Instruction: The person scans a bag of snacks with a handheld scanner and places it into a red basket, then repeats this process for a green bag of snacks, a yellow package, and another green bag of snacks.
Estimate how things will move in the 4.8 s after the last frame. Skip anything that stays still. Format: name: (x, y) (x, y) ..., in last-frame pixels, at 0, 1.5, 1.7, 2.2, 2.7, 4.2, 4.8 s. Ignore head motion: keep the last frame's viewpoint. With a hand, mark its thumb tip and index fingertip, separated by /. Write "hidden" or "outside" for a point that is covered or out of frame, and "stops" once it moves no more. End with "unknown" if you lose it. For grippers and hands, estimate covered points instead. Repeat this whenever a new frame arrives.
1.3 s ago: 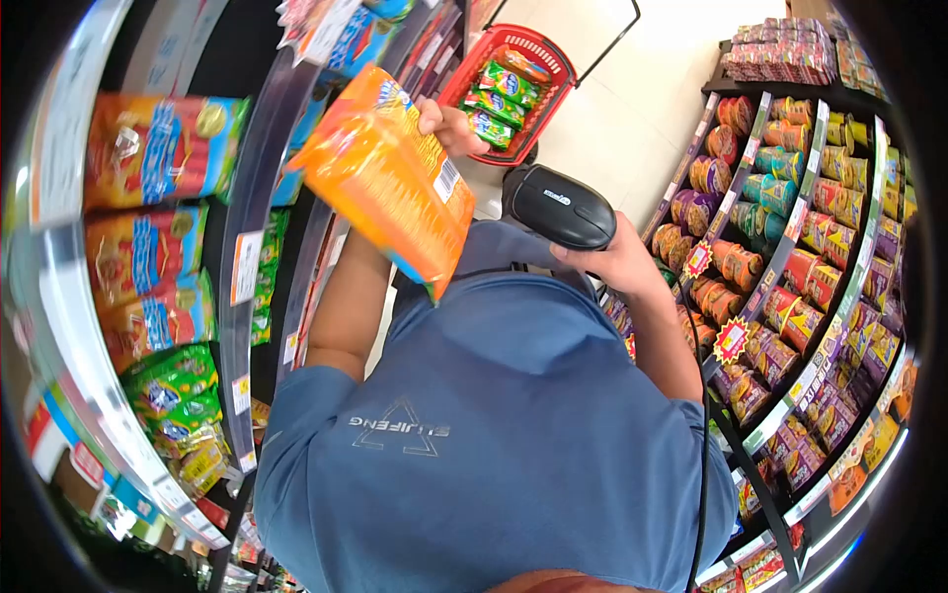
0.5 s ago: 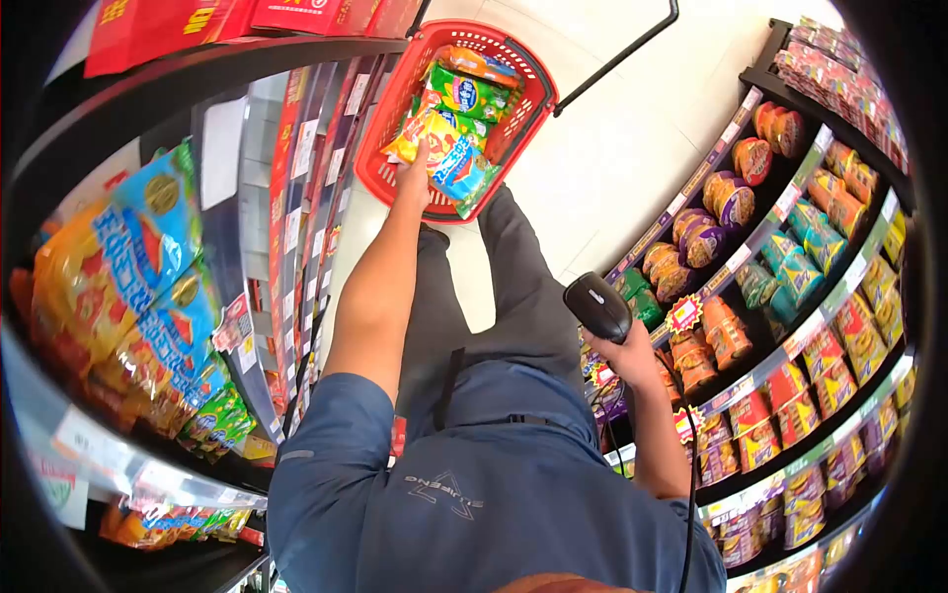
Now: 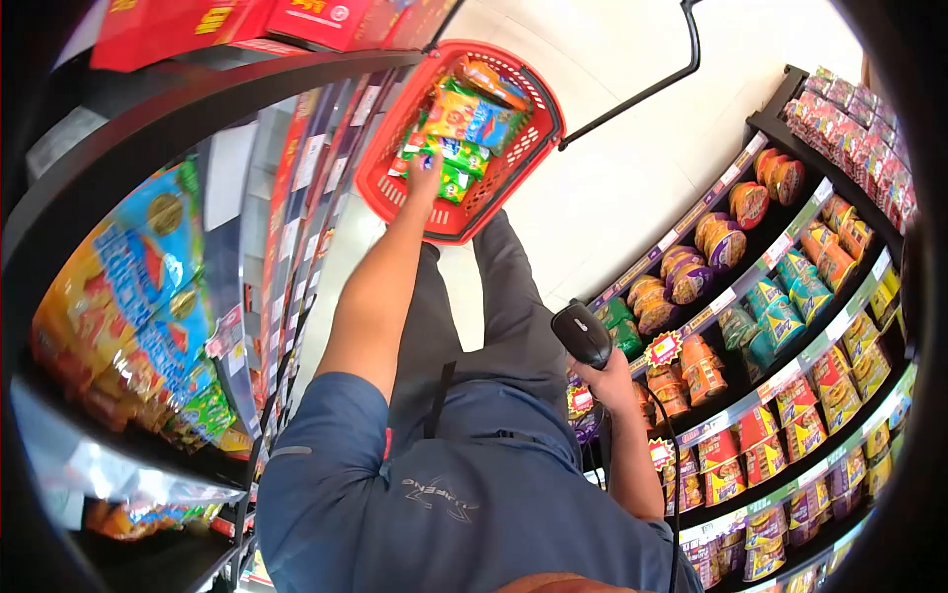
black handheld barcode scanner: (582, 335) (421, 488) (426, 490) (446, 492) (441, 485) (379, 544) (499, 444)
orange and blue snack bag: hidden (186, 427) (185, 458) (184, 499) (202, 518) outside (378, 350)
left hand: (442, 151)/(421, 155) (158, 386)/(143, 351) (163, 411)/(142, 382) (174, 441)/(151, 415) (211, 450)/(192, 441) (235, 538)/(255, 543) (327, 266)/(364, 244)
right hand: (572, 364)/(575, 353) (415, 495)/(428, 488) (420, 497)/(434, 491) (437, 500)/(453, 488) (432, 494)/(448, 484) (380, 549)/(380, 539) (483, 464)/(492, 461)

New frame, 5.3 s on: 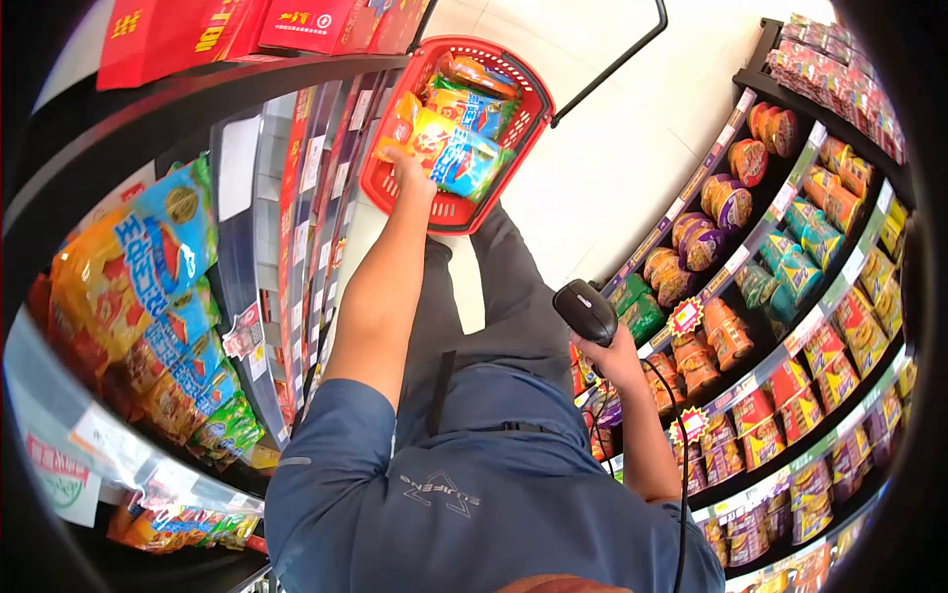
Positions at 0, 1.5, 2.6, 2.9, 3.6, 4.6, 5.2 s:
black handheld barcode scanner: (585, 311) (437, 445) (488, 485) (522, 502) outside (510, 397) (571, 288)
orange and blue snack bag: (441, 148) (463, 105) stops
orange and blue snack bag: (133, 267) (217, 171) (229, 280) (311, 412) (274, 552) (397, 244) (436, 169)
left hand: (383, 146)/(414, 145) (146, 342)/(134, 308) (225, 404)/(178, 411) (314, 503)/(268, 496) outside (335, 242)/(364, 227) (402, 150)/(413, 158)
right hand: (575, 340)/(578, 324) (438, 463)/(448, 451) (474, 493)/(493, 487) (501, 506)/(514, 498) outside (501, 431)/(513, 407) (566, 314)/(573, 295)

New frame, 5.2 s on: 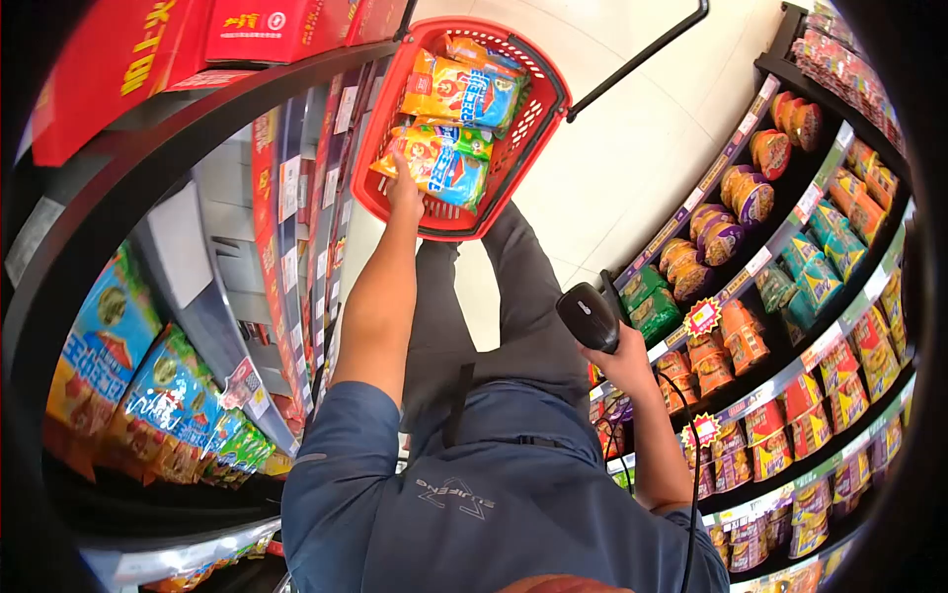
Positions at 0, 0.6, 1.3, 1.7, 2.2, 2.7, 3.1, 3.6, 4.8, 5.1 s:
black handheld barcode scanner: (588, 317) (572, 332) (474, 431) (430, 455) (434, 462) (470, 449) (472, 443) (473, 451) (555, 407) (564, 375)
left hand: (395, 152)/(410, 158) (429, 224)/(438, 228) (385, 347)/(389, 337) (352, 377)/(357, 369) (363, 385)/(369, 377) (370, 388)/(375, 381) (358, 379)/(363, 374) (360, 382)/(364, 380) (399, 401)/(398, 393) (390, 370)/(391, 361)
right hand: (581, 347)/(590, 324) (565, 368)/(573, 351) (479, 451)/(492, 434) (440, 468)/(448, 454) (441, 466)/(454, 464) (471, 454)/(484, 452) (472, 451)/(485, 444) (473, 461)/(487, 448) (552, 419)/(563, 407) (561, 387)/(573, 385)

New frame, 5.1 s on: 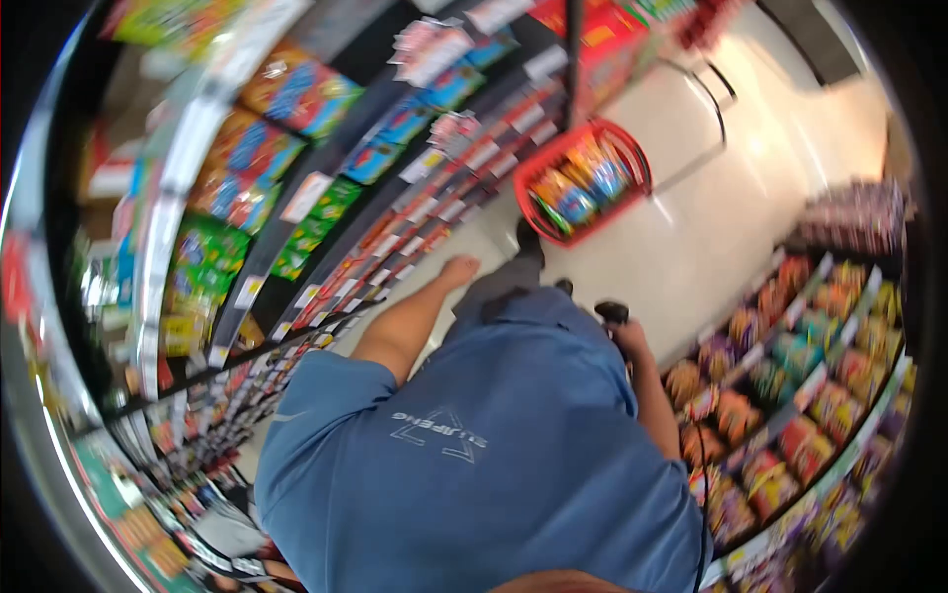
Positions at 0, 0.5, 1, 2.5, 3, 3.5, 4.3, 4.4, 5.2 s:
black handheld barcode scanner: (612, 313) (616, 283) (593, 280) (722, 219) (700, 206) (675, 220) (674, 227) (652, 232) (668, 211)
orange and blue snack bag: (563, 197) (563, 197) (566, 199) (608, 97) (557, 138) (544, 200) (565, 184) (551, 187) (517, 72)
left hand: (480, 262)/(477, 267) (530, 205)/(524, 212) (549, 185)/(541, 205) (625, 69)/(622, 76) (570, 84)/(582, 99) (533, 144)/(557, 140) (515, 135)/(565, 143) (527, 159)/(552, 153) (533, 78)/(520, 53)
right hand: (606, 323)/(613, 333) (605, 292)/(612, 303) (590, 285)/(597, 287) (717, 258)/(715, 233) (691, 250)/(686, 214) (670, 262)/(663, 233) (657, 256)/(655, 242) (634, 260)/(634, 246) (652, 236)/(651, 226)

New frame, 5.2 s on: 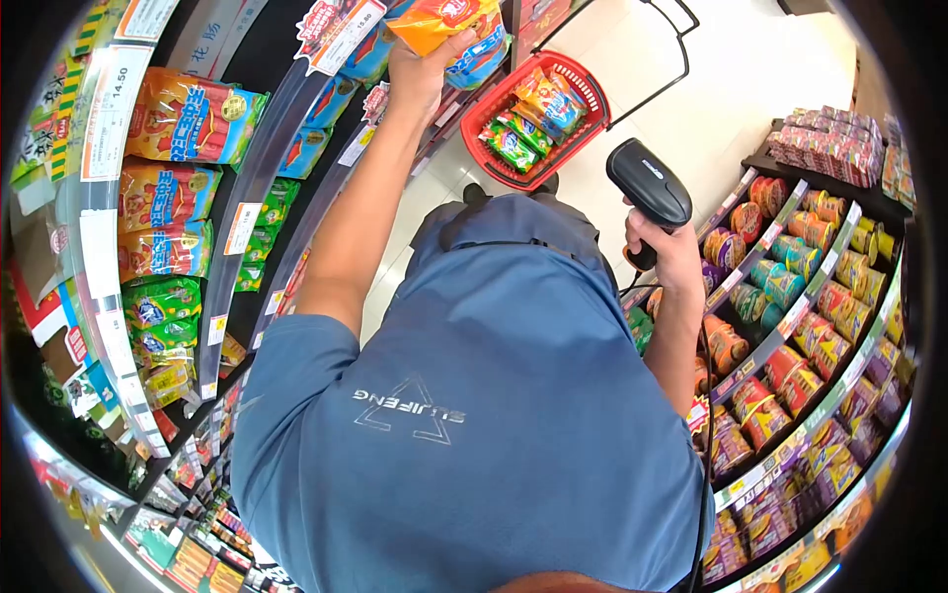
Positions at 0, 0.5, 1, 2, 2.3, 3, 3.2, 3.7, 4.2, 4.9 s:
black handheld barcode scanner: (647, 184) (679, 156) (646, 177) (579, 197) (558, 203) (539, 244) (542, 240) (569, 222) (574, 236) (579, 231)
orange and blue snack bag: (452, 33) (441, 3) (425, 13) (417, 30) (420, 27) hidden hidden hidden hidden hidden
left hand: (472, 38)/(453, 9) (471, 1)/outside (442, 6)/outside (396, 8)/(394, 12) (394, 9)/(392, 15) (465, 206)/(455, 205) (453, 196)/(446, 196) (510, 193)/(506, 200) (531, 134)/(528, 138) (557, 100)/(546, 97)
right hand: (631, 215)/(628, 199) (668, 186)/(665, 174) (641, 212)/(643, 205) (573, 233)/(577, 219) (548, 239)/(554, 224) (527, 270)/(534, 270) (531, 263)/(538, 263) (564, 239)/(568, 241) (567, 246)/(571, 248) (571, 240)/(576, 244)

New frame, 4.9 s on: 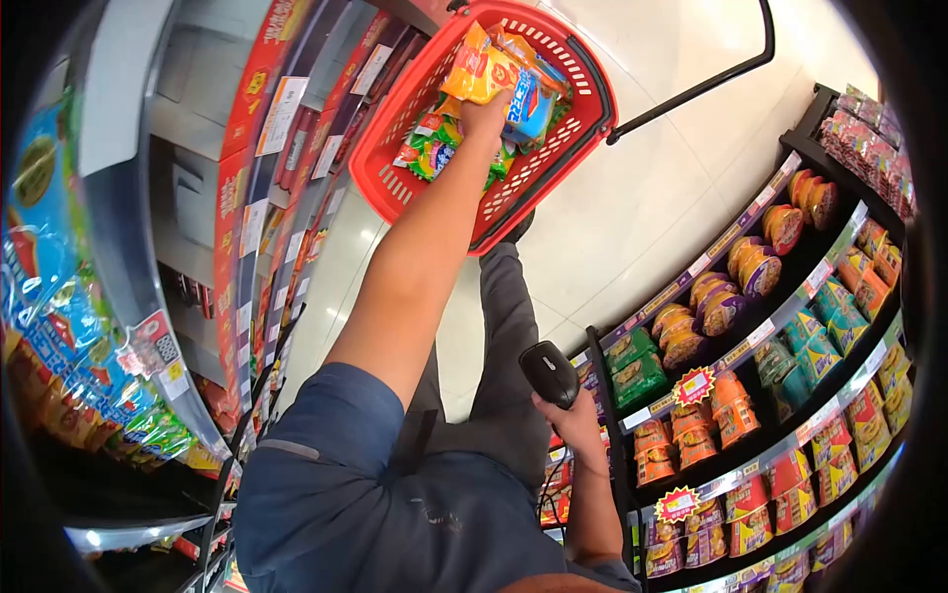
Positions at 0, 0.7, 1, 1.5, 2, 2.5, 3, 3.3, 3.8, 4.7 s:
black handheld barcode scanner: (550, 374) (570, 546) outside outside hidden hidden hidden outside outside outside
orange and blue snack bag: (501, 86) outside hidden outside outside (158, 571) (163, 561) (141, 589) (128, 569) (73, 412)
left hand: (513, 92)/(492, 83) (240, 563)/(286, 543) unknown
right hand: (535, 399)/(543, 396) (545, 560)/(558, 555) outside outside outside unknown

